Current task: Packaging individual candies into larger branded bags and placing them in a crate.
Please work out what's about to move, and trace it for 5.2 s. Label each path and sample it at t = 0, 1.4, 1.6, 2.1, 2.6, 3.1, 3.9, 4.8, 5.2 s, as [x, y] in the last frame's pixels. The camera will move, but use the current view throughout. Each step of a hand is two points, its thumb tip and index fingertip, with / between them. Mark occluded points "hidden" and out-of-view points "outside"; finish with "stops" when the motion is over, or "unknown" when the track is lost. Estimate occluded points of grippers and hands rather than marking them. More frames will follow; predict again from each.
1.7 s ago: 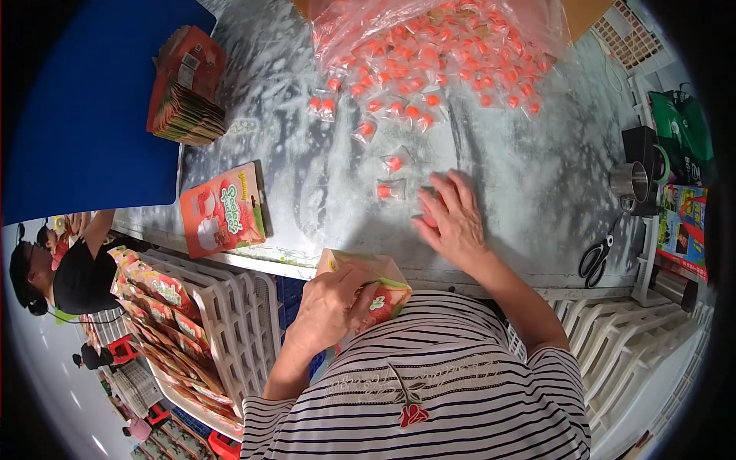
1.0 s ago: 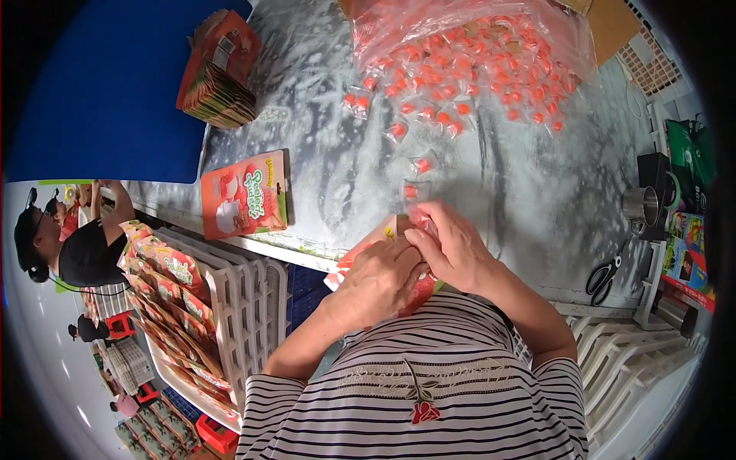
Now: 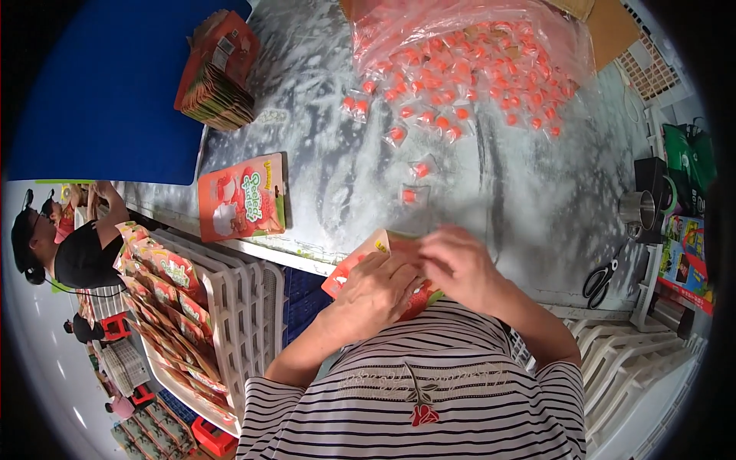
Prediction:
red Peeled Fudge pouch: [377, 262] [389, 268] [386, 271] [385, 273] [399, 255] [406, 251] [399, 253] [390, 251] [398, 255]
handful of wrapped red candies: hidden [400, 163] [405, 173] [400, 188] [470, 162] [427, 187] hidden hidden hidden
single wrapped red candy: hidden hidden hidden hidden hidden hidden hidden [438, 133] [479, 149]
left hand: [411, 288]/[416, 272] [411, 294]/[414, 280] [411, 296]/[414, 283] [408, 300]/[414, 284] [399, 265]/[399, 253] [421, 265]/[420, 251] [395, 272]/[395, 261] [388, 265]/[386, 254] [393, 269]/[393, 260]
right hand: [427, 261]/[424, 253] [393, 147]/[389, 123] [428, 143]/[418, 129] [386, 200]/[382, 161] [458, 163]/[454, 158] [423, 188]/[409, 188] [472, 132]/[466, 127] [442, 140]/[443, 128] [484, 149]/[472, 147]

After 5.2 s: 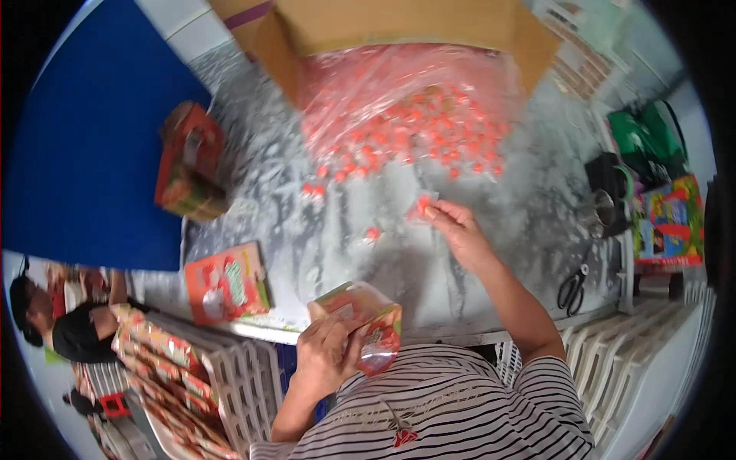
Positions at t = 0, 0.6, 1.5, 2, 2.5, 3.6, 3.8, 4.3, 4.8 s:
handful of wrapped red candies: hidden hidden hidden [370, 228] [370, 228] [370, 228] [370, 228] [366, 261] [369, 272]
left hand: [362, 333]/[360, 326] [355, 329]/[352, 325] [365, 340]/[359, 332] [363, 341]/[362, 329] [370, 346]/[368, 337] stops
right hand: [426, 209]/[416, 209] [591, 144]/[578, 142] [401, 189]/[392, 173] [418, 178]/[415, 169] [410, 251]/[403, 240] [454, 211]/[446, 203] [431, 246]/[437, 215] [362, 288]/[359, 248] [368, 279]/[365, 259]

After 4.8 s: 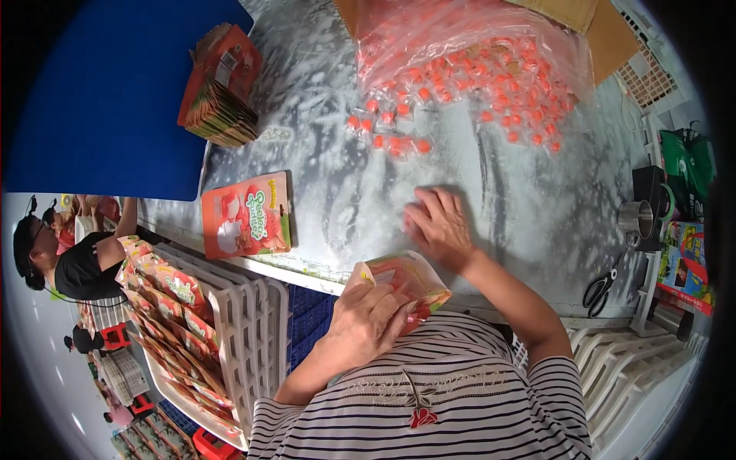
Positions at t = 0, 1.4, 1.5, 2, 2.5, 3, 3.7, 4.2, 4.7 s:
red Peeled Fudge pouch: [403, 287] [398, 270] [396, 260] [409, 287] [407, 263] [418, 265] [418, 266] [415, 275] [420, 260]
left hand: [402, 309]/[403, 299] [393, 299]/[395, 289] [389, 297]/[394, 285] [391, 315]/[389, 306] [410, 308]/[405, 287] [378, 253]/[392, 260] [369, 251]/[385, 246] [395, 262]/[396, 255] [380, 224]/[393, 243]
right hand: [408, 228]/[409, 206] [485, 218]/[460, 207] [485, 226]/[464, 208] [449, 250]/[439, 235] [435, 281]/[427, 262] [451, 247]/[438, 250] [454, 228]/[450, 241] [432, 254]/[422, 240] [444, 229]/[430, 219]

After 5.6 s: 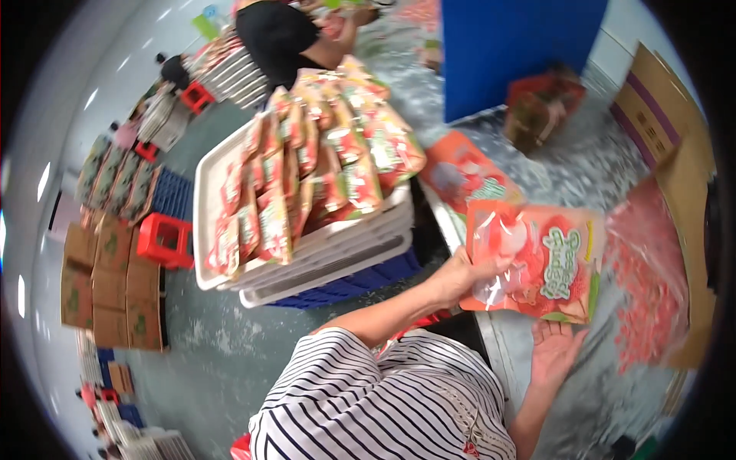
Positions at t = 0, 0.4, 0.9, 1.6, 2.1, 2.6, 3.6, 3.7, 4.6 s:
red Peeled Fudge pouch: [535, 261] [271, 161] [233, 203] hidden hidden hidden hidden hidden hidden
red Peeled Fudge pouch: [466, 175] [466, 175] [466, 175] [466, 175] [462, 178] [519, 289] [505, 358] [505, 357] [491, 324]
left hand: [504, 263]/[508, 249] [244, 181]/[250, 178] [211, 235]/[213, 241] [356, 169]/[347, 145] [481, 224]/[483, 206] [529, 339]/[551, 321] [525, 334]/[550, 331] [524, 334]/[548, 330] [495, 367]/[506, 365]
right hand: [580, 333]/[564, 305] [539, 302]/[529, 295] [539, 301]/[530, 295] [533, 311]/[522, 302] [532, 317]/[518, 305] [542, 325]/[535, 330] [539, 338]/[530, 336] [538, 338]/[528, 336] [523, 341]/[522, 337]

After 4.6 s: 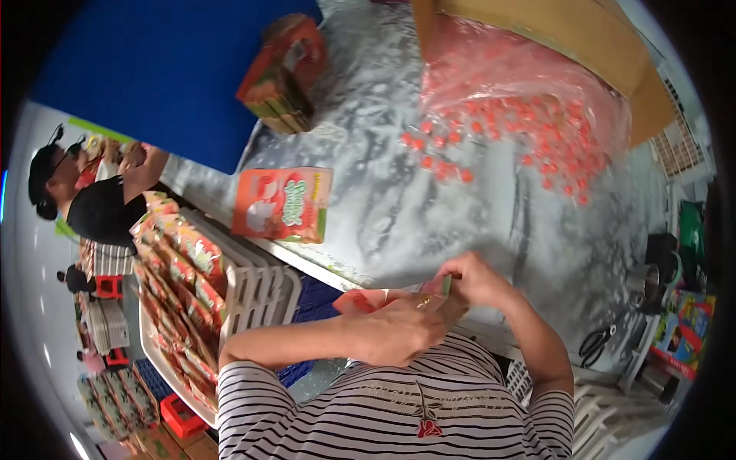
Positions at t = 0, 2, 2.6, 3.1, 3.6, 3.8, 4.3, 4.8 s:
red Peeled Fudge pouch: [391, 301] [407, 308] [405, 311] [424, 305] [434, 301] [432, 301] [436, 293] [433, 298]
handful of wrapped red candies: [444, 169] [444, 169] [435, 210] [491, 253] [482, 259] [472, 263] hidden hidden
left hand: [420, 339]/[431, 328] [409, 305]/[408, 295] [407, 306]/[411, 296] [430, 295]/[435, 282] [449, 292]/[452, 282] [451, 297]/[458, 283] [457, 298]/[462, 284] [436, 300]/[443, 286]
right hand: [441, 284]/[437, 281] [463, 187]/[456, 174] [423, 238]/[424, 196] [482, 254]/[492, 232] [470, 252]/[469, 248] [457, 268]/[470, 251] [472, 246]/[472, 233] [492, 293]/[493, 280]

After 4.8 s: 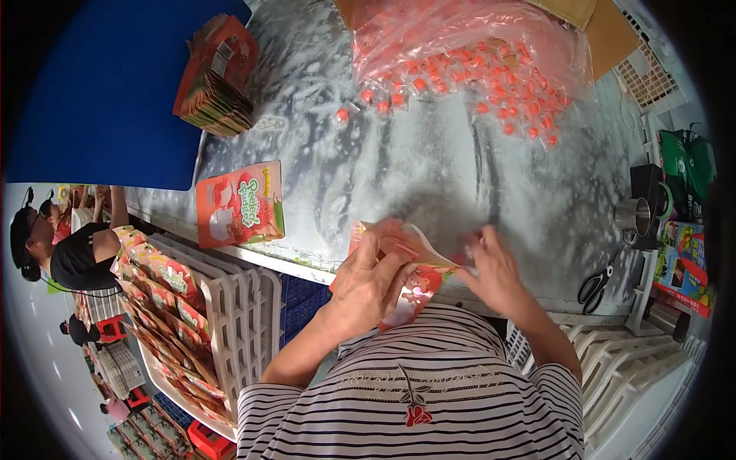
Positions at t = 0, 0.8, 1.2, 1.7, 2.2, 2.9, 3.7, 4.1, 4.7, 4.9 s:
red Peeled Fudge pouch: [403, 271] [381, 251] [370, 238] [369, 245] [371, 239] [368, 257] [389, 260] [398, 247] [390, 247] [400, 237]
handful of wrapped red candies: [375, 105] [375, 105] [375, 105] [377, 109] [418, 113] [435, 180] [462, 202] [455, 218] hidden hidden
left hand: [406, 273]/[409, 257] [421, 275]/[425, 254] [398, 267]/[399, 252] [387, 263]/[383, 250] [386, 253]/[382, 243] [377, 271]/[376, 261] [396, 272]/[394, 263] [423, 259]/[420, 248] [421, 260]/[423, 247] [417, 272]/[420, 256]
right hand: [469, 253]/[467, 240] [425, 280]/[427, 251] [413, 226]/[407, 231] [361, 137]/[354, 115] [398, 129]/[403, 101] [458, 135]/[450, 129] [451, 197]/[454, 188] [440, 214]/[441, 206] [425, 223]/[420, 204] [413, 260]/[407, 238]

